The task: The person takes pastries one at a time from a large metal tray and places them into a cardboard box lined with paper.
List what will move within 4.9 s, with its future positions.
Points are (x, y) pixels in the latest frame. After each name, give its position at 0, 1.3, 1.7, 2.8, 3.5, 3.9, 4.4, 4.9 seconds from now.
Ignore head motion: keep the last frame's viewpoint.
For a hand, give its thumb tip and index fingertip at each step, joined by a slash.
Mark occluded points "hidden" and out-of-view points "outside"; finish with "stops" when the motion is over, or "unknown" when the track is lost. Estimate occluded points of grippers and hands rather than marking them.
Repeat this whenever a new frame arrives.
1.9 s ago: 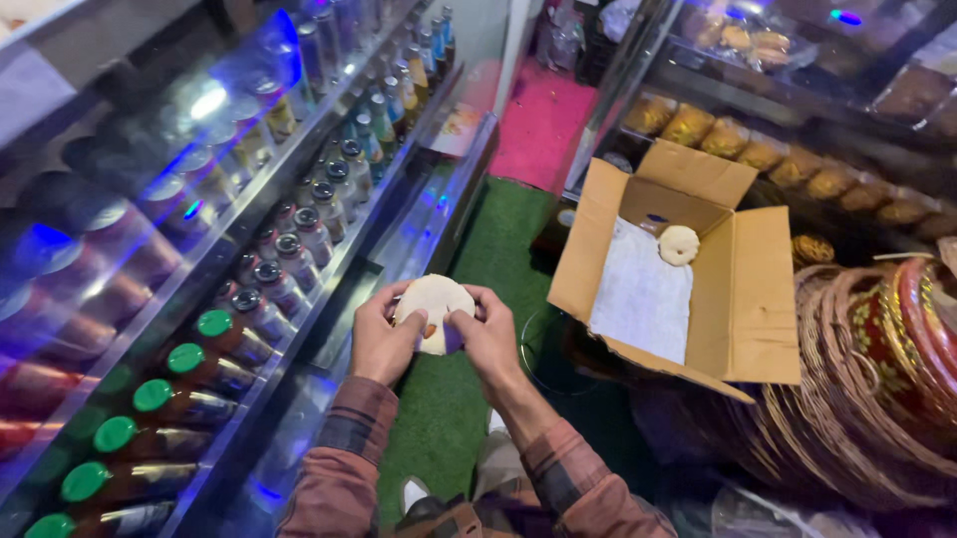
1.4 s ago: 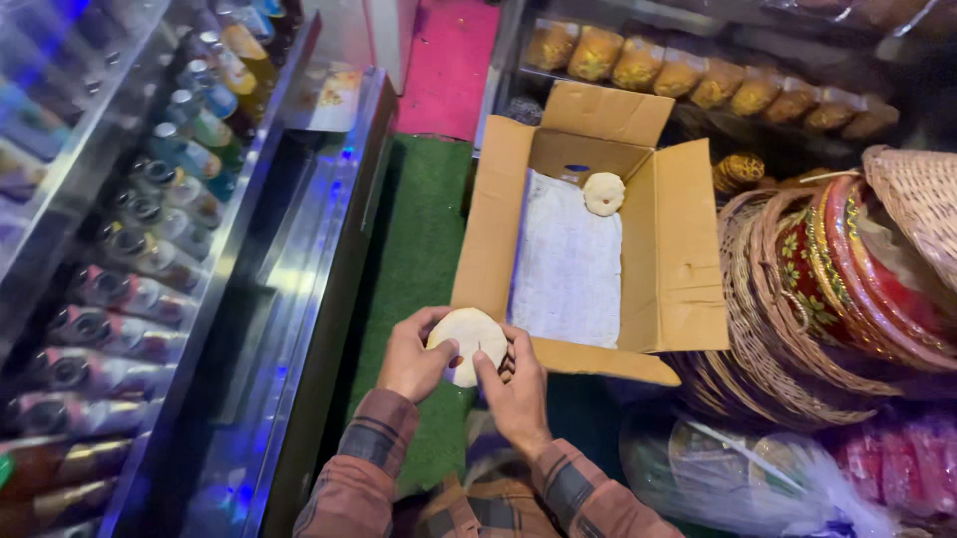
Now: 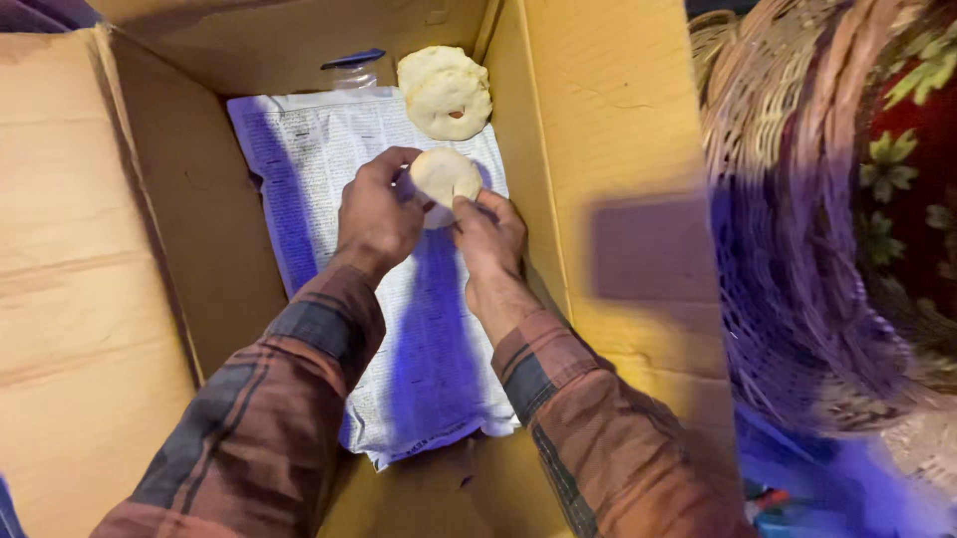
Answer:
round pale almond pastry: (444, 184) (450, 127) (444, 125) (434, 97) (429, 107) (437, 128) stops
left hand: (415, 200)/(427, 164) (422, 150)/(413, 100) (440, 134)/(407, 94) (381, 72)/(404, 84) (373, 66)/(397, 86) (386, 182)/(384, 172) (359, 304)/(356, 306) (293, 399)/(300, 371)
right hand: (453, 193)/(466, 190) (448, 143)/(461, 127) (443, 148)/(469, 135) (418, 159)/(433, 81) (430, 162)/(441, 81) (405, 218)/(404, 205) (396, 311)/(404, 322) (347, 404)/(344, 412)

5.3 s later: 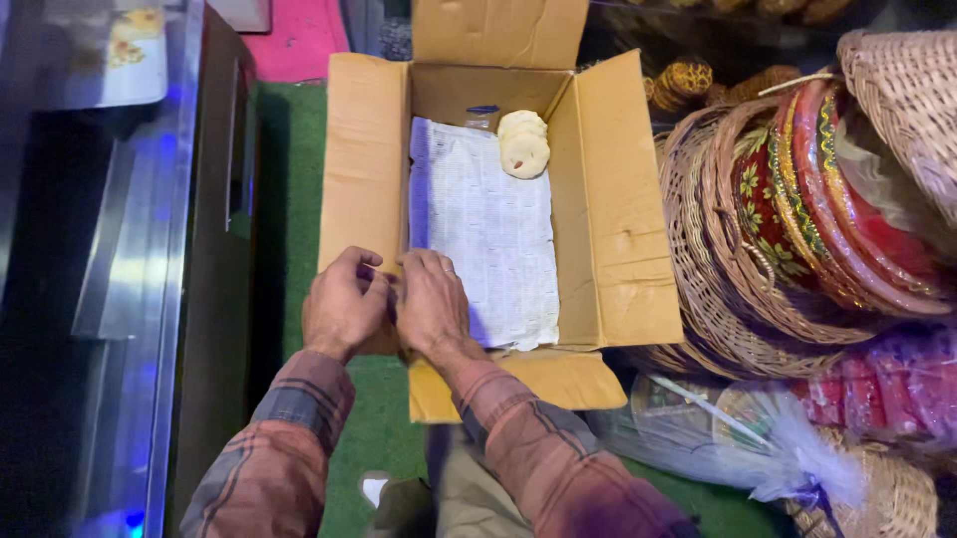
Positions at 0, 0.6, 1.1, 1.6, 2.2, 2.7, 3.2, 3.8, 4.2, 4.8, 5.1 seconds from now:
left hand: (379, 279)/(381, 265) (138, 521)/(147, 491) outside outside unknown
right hand: (399, 289)/(399, 267) (179, 503)/(163, 475) outside outside unknown

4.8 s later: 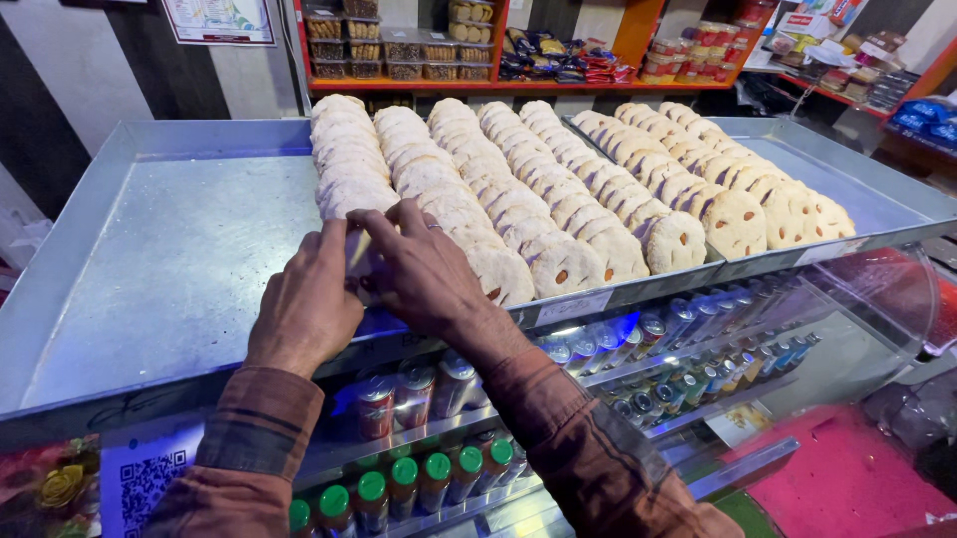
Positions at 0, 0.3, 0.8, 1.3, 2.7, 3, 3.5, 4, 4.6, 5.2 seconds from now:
round pale almond pastry: (363, 257) (363, 252) (348, 238) (348, 239) (372, 230) (441, 234) (588, 315) (753, 477) outside outside
left hand: (335, 292)/(346, 229) (328, 276)/(343, 208) (344, 251)/(323, 199) (348, 244)/(336, 219) (368, 250)/(340, 204) (432, 242)/(418, 190) (595, 329)/(584, 272) (770, 487)/(752, 433) outside outside
right hand: (366, 285)/(352, 220) (376, 251)/(359, 203) (382, 238)/(377, 191) (367, 227)/(384, 182) (390, 244)/(399, 220) (459, 258)/(466, 220) (607, 332)/(619, 299) (799, 498)/(796, 465) outside outside

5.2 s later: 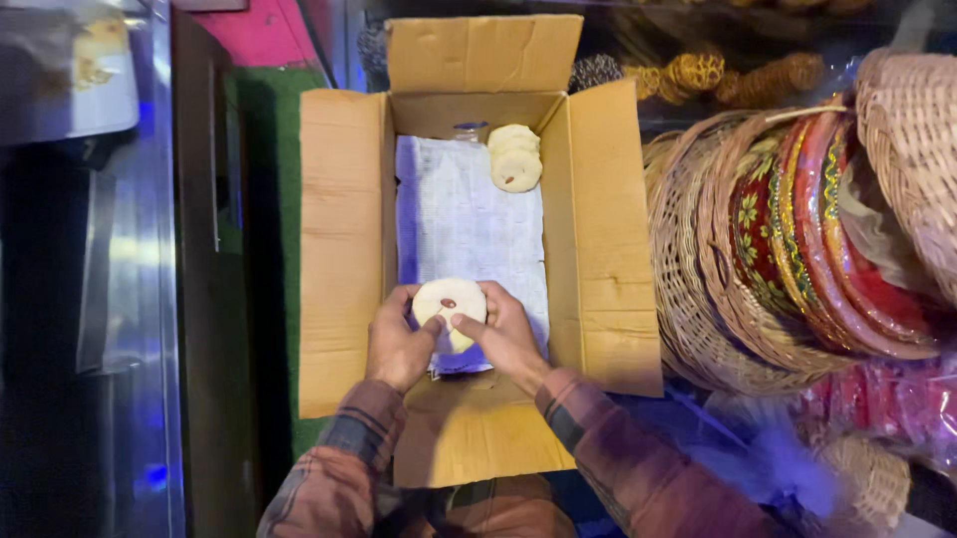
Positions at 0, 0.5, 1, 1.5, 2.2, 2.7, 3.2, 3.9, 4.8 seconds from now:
round pale almond pastry: (450, 312) (475, 272) (497, 221) (513, 189) stops
left hand: (441, 317)/(430, 291) (463, 277)/(454, 263) (496, 221)/(494, 210) (498, 189)/(505, 168) (503, 180)/(501, 170) (503, 180)/(486, 162) (497, 177)/(483, 170) (451, 279)/(453, 279) (389, 355)/(389, 342)
right hand: (450, 318)/(459, 289) (478, 270)/(483, 249) (502, 222)/(510, 222) (513, 202)/(523, 196) (517, 191)/(532, 190) (513, 200)/(524, 199) (507, 217)/(514, 212) (452, 270)/(449, 268) (386, 325)/(382, 320)

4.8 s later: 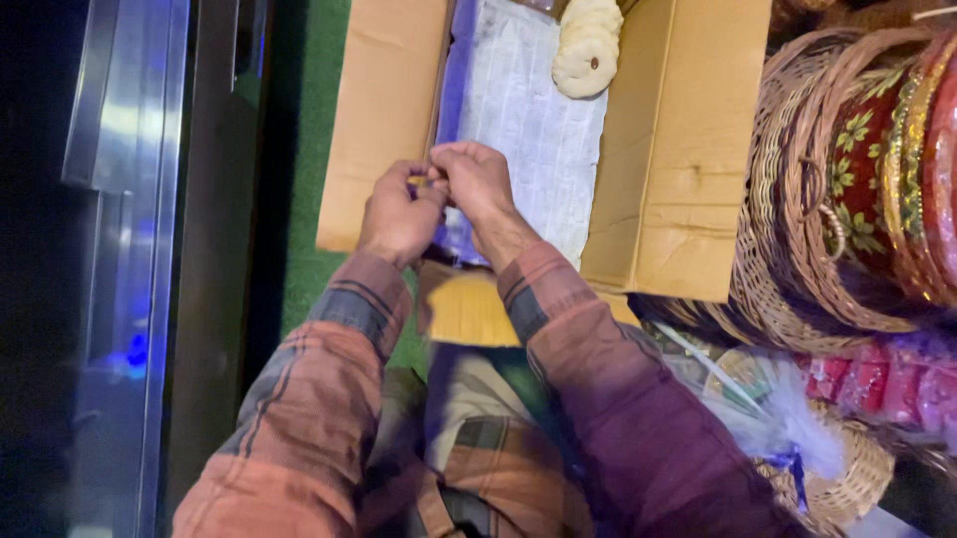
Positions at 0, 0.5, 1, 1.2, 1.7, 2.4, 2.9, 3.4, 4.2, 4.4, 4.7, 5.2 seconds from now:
left hand: (439, 186)/(438, 177) (244, 317)/(240, 290) outside outside unknown
right hand: (436, 159)/(431, 156) (254, 281)/(251, 274) outside outside unknown

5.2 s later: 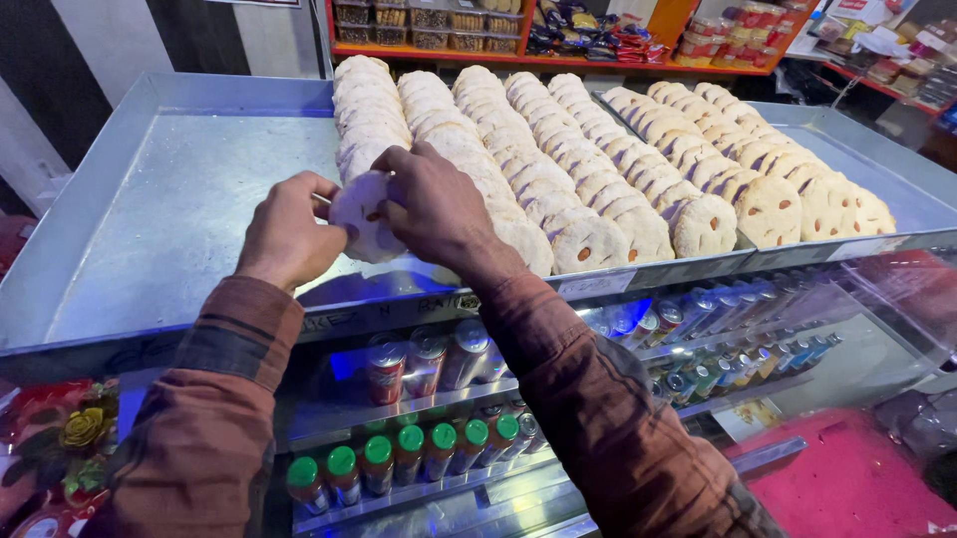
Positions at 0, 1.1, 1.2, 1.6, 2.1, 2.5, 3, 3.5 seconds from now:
round pale almond pastry: (369, 217) (365, 204) (366, 208) (363, 205) (377, 203) (435, 275) (550, 365) (791, 489)
left hand: (343, 231)/(346, 204) (357, 218)/(330, 161) (358, 218)/(337, 161) (351, 209)/(332, 161) (367, 208)/(348, 159) (426, 280)/(407, 228) (549, 370)/(536, 320) (800, 493)/(786, 438)
right hand: (385, 212)/(383, 176) (379, 204)/(395, 180) (379, 211)/(397, 173) (373, 209)/(388, 168) (393, 206)/(406, 166) (451, 285)/(467, 231) (576, 379)/(590, 326) (838, 517)/(845, 467)

